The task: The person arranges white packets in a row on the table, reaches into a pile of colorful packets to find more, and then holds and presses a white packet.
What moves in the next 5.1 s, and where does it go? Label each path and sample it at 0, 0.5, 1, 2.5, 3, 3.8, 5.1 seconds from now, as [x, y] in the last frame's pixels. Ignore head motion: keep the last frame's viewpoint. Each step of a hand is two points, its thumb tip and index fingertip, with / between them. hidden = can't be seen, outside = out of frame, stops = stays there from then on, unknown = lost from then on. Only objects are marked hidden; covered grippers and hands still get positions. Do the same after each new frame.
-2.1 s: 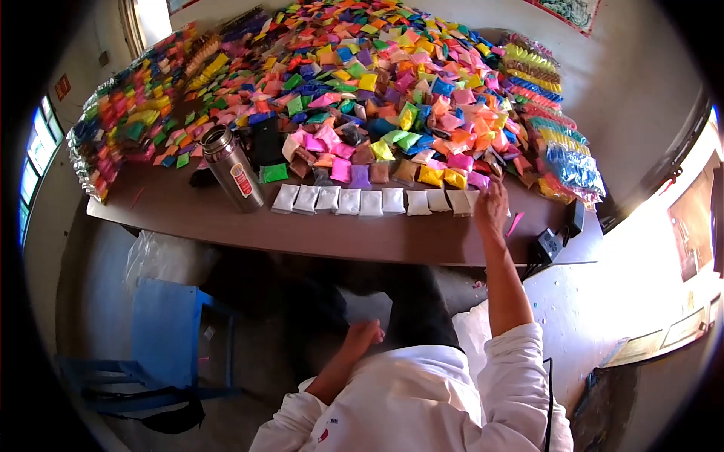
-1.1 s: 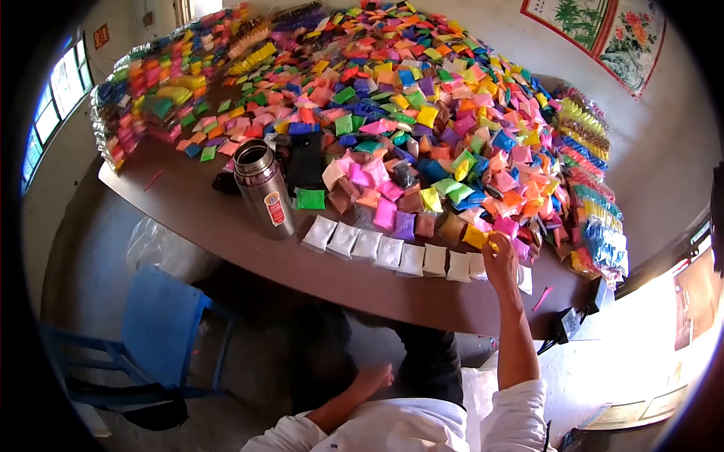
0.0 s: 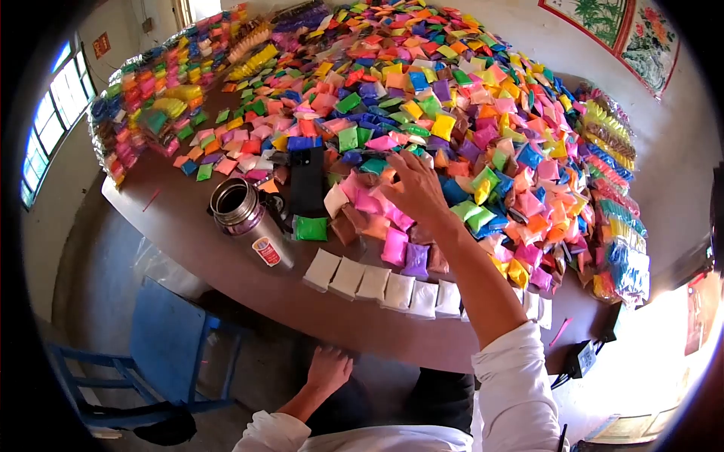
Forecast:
white packet: hidden hidden hidden [446, 136] [442, 296] [407, 415] [402, 416]
left hand: [352, 361]/[342, 362] [308, 327]/[303, 319] [299, 329]/[301, 320] [315, 327]/[308, 317] [318, 340]/[314, 338] [384, 412]/[394, 418] [395, 422]/[400, 421]
right hand: [387, 188]/[391, 154] [374, 154]/[377, 128] [454, 142]/[442, 123] [456, 137]/[445, 132] [437, 297]/[432, 289] [414, 420]/[408, 418] [416, 414]/[411, 414]

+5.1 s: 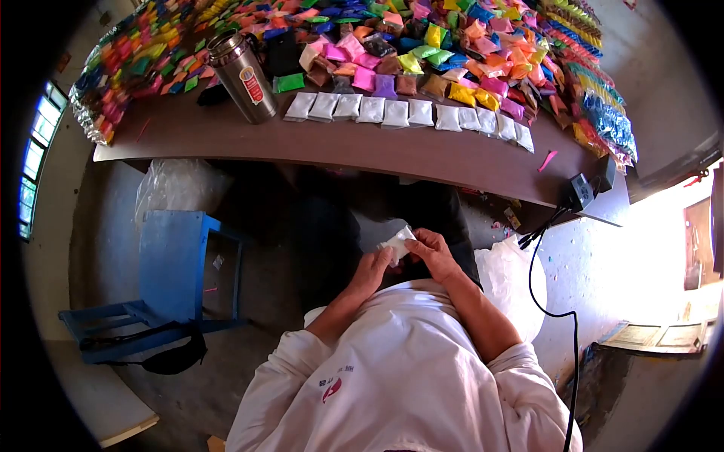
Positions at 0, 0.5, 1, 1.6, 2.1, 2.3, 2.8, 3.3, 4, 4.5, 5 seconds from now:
white packet: [397, 243] [399, 239] [409, 237] [413, 241] [405, 239] [406, 245] [415, 224] [406, 209] [414, 185] [425, 179] [427, 177]
small pink plastic tool: [547, 160] [547, 160] [547, 160] [547, 160] [547, 160] [547, 160] [551, 156] [541, 164] [503, 173] [467, 179] [426, 175]
left hand: [390, 247]/[398, 256] [386, 244]/[398, 255] [395, 248]/[400, 261] [401, 252]/[400, 263] [392, 247]/[402, 256] [399, 251]/[404, 260] [406, 232]/[409, 249] [398, 215]/[407, 233] [408, 191]/[418, 208] [419, 183]/[424, 201] [423, 181]/[429, 200]
right hand: [411, 237]/[407, 242] [402, 245]/[400, 237] [405, 244]/[408, 236] [401, 244]/[407, 243] [404, 246]/[403, 251] [425, 225]/[426, 224] [548, 153]/[557, 161] [547, 174]/[549, 176] [510, 189]/[508, 188] [482, 183]/[485, 179] [441, 177]/[446, 176]

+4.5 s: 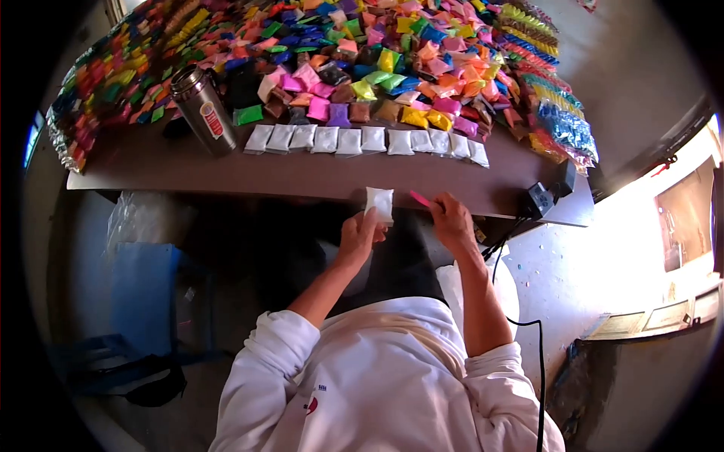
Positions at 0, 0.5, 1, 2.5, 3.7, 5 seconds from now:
white packet: [379, 205] [380, 203] [381, 202] [384, 202] [383, 193] [385, 188]
small pink plastic tool: [422, 200] [380, 200] [393, 182] [380, 170] [389, 176] [386, 185]
left hand: [372, 209]/[380, 226] [376, 207]/[385, 224] [378, 207]/[381, 228] [379, 211]/[387, 234] [381, 199]/[389, 218] [384, 195]/[392, 217]
right hand: [436, 204]/[439, 199] [393, 202]/[398, 200] [406, 185]/[411, 187] [385, 185]/[392, 185] [400, 184]/[402, 183] [399, 184]/[404, 182]

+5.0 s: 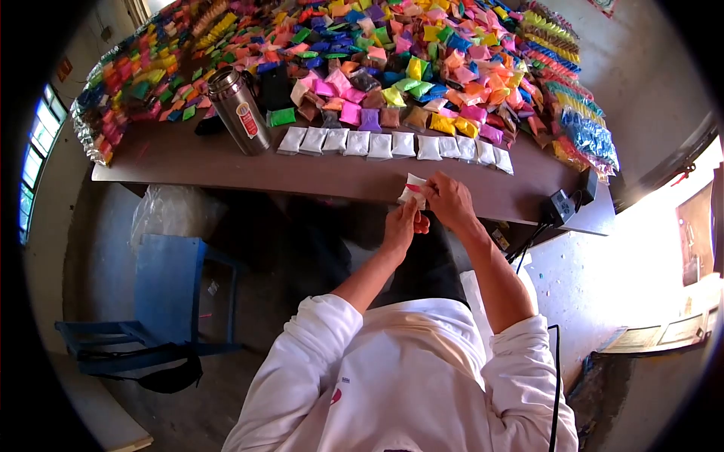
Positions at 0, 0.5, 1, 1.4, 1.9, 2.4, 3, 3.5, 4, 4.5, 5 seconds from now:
white packet: [414, 191] [414, 194] [416, 196] [415, 199] [415, 192] [418, 199] [413, 199] [407, 210] [415, 205] [531, 163] [518, 165]
small pink plastic tool: [415, 189] [421, 179] [423, 176] [415, 184] [414, 201] [432, 184] [450, 177] [519, 157] [527, 161] stops
left hand: [413, 198]/[420, 219] [413, 202]/[416, 226] [411, 207]/[413, 233] [413, 200]/[421, 221] [414, 204]/[416, 227] [413, 206]/[413, 231] [407, 206]/[407, 230] [397, 218]/[401, 242] [413, 214]/[425, 225] [396, 236]/[396, 257] [369, 250]/[372, 263]
right hand: [427, 188]/[432, 186] [432, 180]/[436, 180] [430, 178]/[437, 178] [424, 183]/[427, 182] [425, 200]/[432, 200] [446, 184]/[450, 184] [461, 183]/[466, 184] [530, 158]/[532, 156] [424, 214]/[429, 214] [538, 168]/[541, 165] [527, 167]/[530, 164]

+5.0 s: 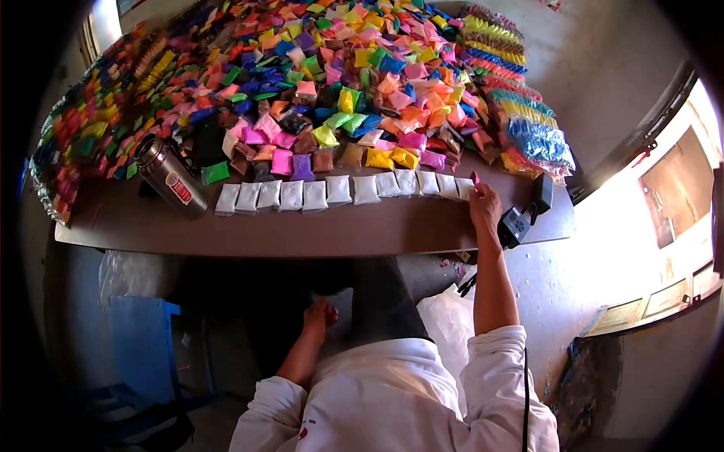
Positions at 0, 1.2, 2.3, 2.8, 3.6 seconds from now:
left hand: [322, 297]/[328, 310] [334, 308]/[336, 312] [334, 299]/[342, 312] [334, 297]/[342, 312] [343, 299]/[346, 309]
right hand: [474, 191]/[477, 187] [412, 182]/[416, 174] [318, 199]/[318, 189] [272, 198]/[268, 186] [285, 229]/[287, 232]

